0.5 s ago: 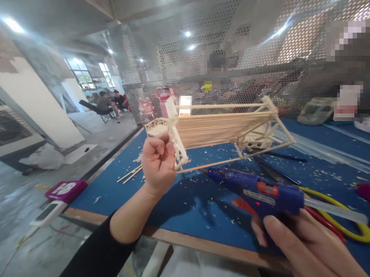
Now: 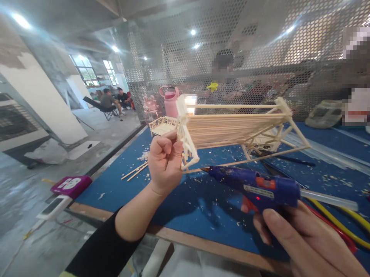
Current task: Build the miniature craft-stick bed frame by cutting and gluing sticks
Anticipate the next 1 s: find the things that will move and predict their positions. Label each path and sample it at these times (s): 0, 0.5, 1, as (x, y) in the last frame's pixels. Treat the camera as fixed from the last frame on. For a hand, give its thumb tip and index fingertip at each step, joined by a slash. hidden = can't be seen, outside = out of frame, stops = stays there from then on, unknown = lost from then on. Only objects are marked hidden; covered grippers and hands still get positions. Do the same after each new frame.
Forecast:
right hand: (259, 209)/(245, 212) (257, 210)/(248, 221) (255, 208)/(248, 218)

